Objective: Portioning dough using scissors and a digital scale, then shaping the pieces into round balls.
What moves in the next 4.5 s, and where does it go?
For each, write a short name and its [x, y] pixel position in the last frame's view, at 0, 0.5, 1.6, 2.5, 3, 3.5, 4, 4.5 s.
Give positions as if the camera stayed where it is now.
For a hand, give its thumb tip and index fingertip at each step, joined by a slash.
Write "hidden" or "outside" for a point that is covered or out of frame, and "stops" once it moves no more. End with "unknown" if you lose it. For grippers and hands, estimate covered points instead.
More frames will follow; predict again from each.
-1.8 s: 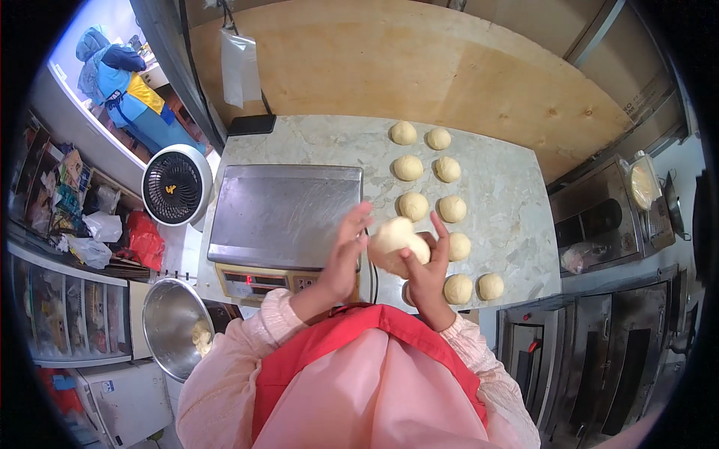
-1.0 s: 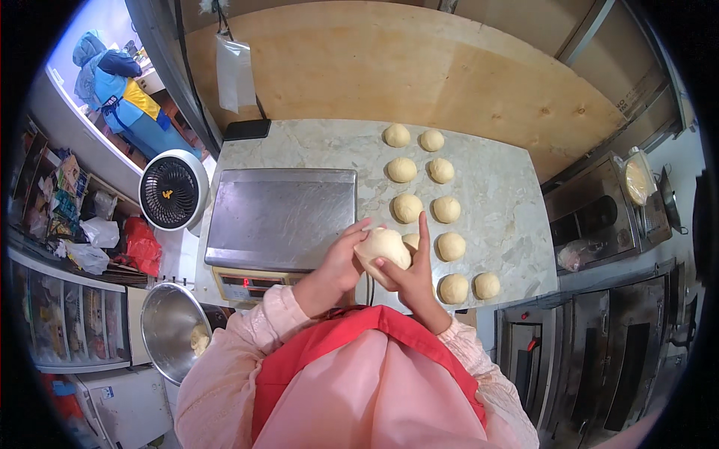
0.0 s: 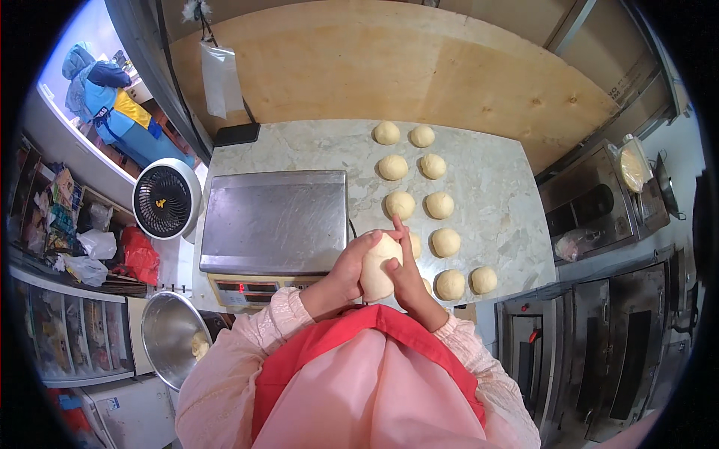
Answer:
round dough ball: [380, 265] [379, 252] [408, 261] [439, 256] [446, 253] [459, 262] [464, 260] [479, 247]
left hand: [374, 233]/[396, 234] [359, 221]/[377, 227] [395, 233]/[418, 237] [426, 228]/[445, 232] [430, 234]/[443, 235] [450, 241]/[467, 229] [450, 241]/[461, 230] [456, 237]/[452, 237]
right hand: [385, 264]/[406, 218] [360, 276]/[413, 222] [444, 260]/[433, 225] [451, 262]/[462, 234] [455, 261]/[469, 241] [480, 270]/[494, 238] [490, 251]/[480, 232] [483, 242]/[474, 232]

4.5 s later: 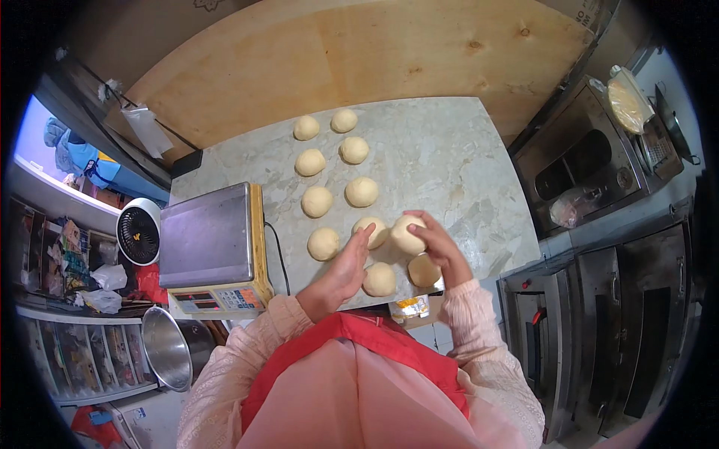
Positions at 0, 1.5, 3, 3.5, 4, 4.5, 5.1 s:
black-handled scissors: hidden hidden [180, 349] [175, 340] [209, 331] [210, 335] [198, 338]
left hand: [360, 229]/[372, 227] [218, 290]/[232, 283] [184, 351]/[180, 343] [216, 359]/[195, 344] [215, 357]/[206, 347] [207, 354]/[207, 349] [202, 357]/[201, 352]
right hand: [408, 228]/[402, 216] [414, 221]/[425, 194] [167, 337]/[173, 349] [186, 350]/[176, 336] [220, 333]/[204, 328] [211, 335]/[207, 331] [197, 333]/[199, 331]

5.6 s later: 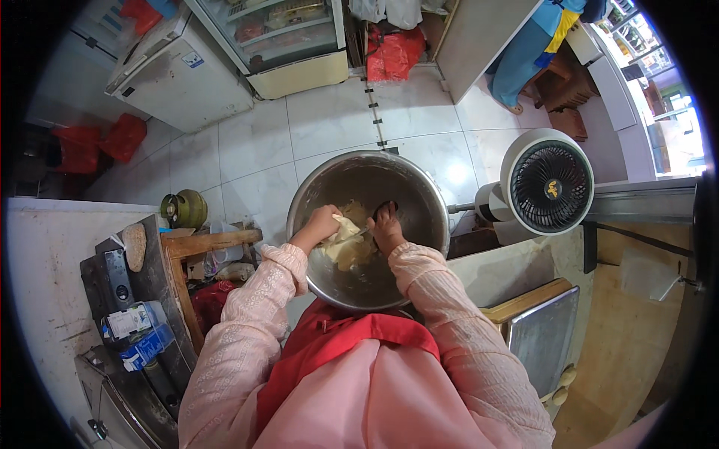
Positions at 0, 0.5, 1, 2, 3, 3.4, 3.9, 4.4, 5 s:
black-handled scissors: [370, 229] [373, 230] [381, 231] hidden [432, 304] [479, 369] [472, 419] [473, 438] outside
large rough dough piece: [343, 228] [338, 217] [345, 226] hidden [433, 269] [527, 347] [532, 404] [514, 414] [510, 409]
left hand: [336, 224]/[340, 217] [331, 215]/[332, 201] [337, 235]/[347, 221] [364, 238]/[372, 232] [424, 263]/[420, 252] [523, 330]/[525, 318] [542, 396]/[546, 390] [519, 406]/[533, 405] [509, 398]/[518, 397]
right hand: [375, 229]/[374, 219] [386, 244]/[384, 228] [385, 252]/[385, 221] [373, 240]/[375, 239] [430, 321]/[441, 307] [466, 378]/[487, 370] [464, 419]/[473, 413] outside/[461, 427] outside/[450, 440]

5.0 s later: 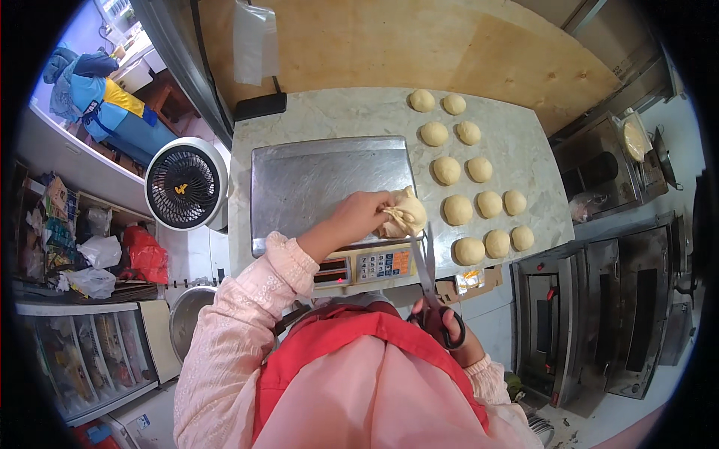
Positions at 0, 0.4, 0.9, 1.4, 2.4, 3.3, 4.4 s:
black-handled scissors: [433, 299] [430, 293] [406, 301] [441, 281] [437, 248] [428, 226] [400, 249]
small dough scraps: hidden hidden hidden hidden hidden [406, 184] [305, 239]
left hand: [386, 219]/[391, 203] [342, 203]/[354, 176] [264, 206]/[250, 153] [405, 237]/[425, 202] [412, 204]/[412, 195] [405, 175]/[395, 178] [277, 226]/[306, 220]
right hand: [457, 311]/[415, 309] [443, 326]/[419, 313] [412, 332]/[398, 316] [416, 306]/[451, 276] [432, 273]/[449, 255] [428, 259]/[449, 236] [422, 274]/[422, 238]

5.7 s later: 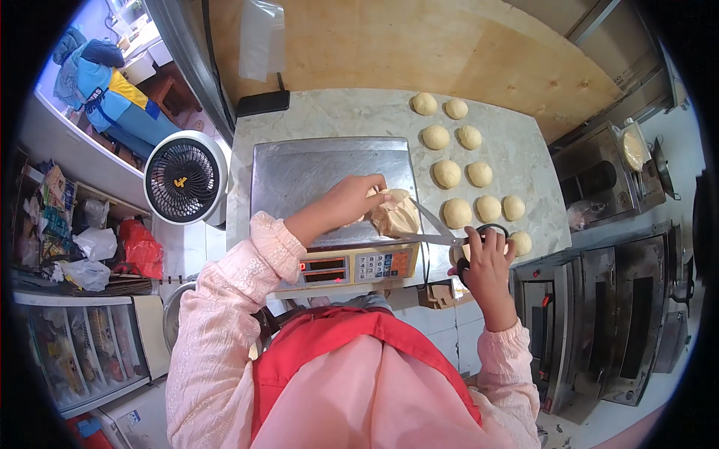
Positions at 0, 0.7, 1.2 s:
black-handled scissors: [452, 240] [429, 228] [413, 233]
left hand: [387, 198]/[381, 193] [381, 191]/[377, 195] [335, 169]/[363, 181]
right hand: [461, 260]/[468, 235] [435, 246]/[446, 232] [420, 252]/[427, 234]

